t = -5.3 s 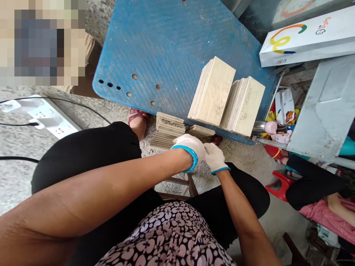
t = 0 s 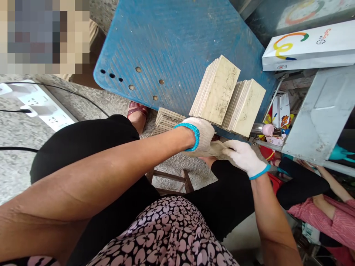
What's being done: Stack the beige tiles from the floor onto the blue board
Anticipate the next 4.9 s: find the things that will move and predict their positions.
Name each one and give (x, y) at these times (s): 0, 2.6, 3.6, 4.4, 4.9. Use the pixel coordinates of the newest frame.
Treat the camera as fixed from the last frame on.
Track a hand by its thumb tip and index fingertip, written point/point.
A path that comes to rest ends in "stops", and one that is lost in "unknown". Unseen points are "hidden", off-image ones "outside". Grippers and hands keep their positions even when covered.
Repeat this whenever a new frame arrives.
beige rectangular tile: (215, 149) hidden (224, 87) stops
beige tile with dark speckles: hidden hidden hidden (205, 143) (212, 148)

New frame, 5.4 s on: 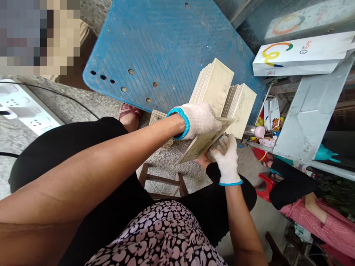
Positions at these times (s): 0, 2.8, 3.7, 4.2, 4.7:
beige tile with dark speckles: (207, 140) (215, 89) stops
beige rectangular tile: hidden hidden (202, 138) (200, 147) (204, 140)
right hand: (212, 148)/(230, 133) (205, 138)/(207, 139) (198, 137)/(197, 138) (214, 139)/(215, 141) (223, 138)/(229, 125)

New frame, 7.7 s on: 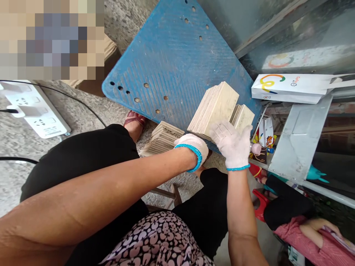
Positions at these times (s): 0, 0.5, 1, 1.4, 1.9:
right hand: (252, 124)/(225, 121) (252, 128)/(224, 118) (257, 130)/(227, 117) (262, 129)/(229, 117) (254, 127)/(227, 121)

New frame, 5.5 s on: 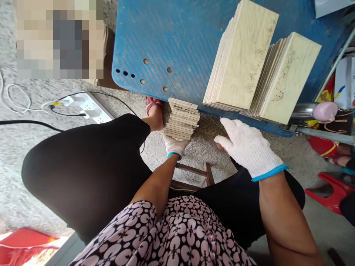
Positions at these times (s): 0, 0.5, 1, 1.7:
beige rectangular tile: hidden hidden (172, 132) (158, 101)

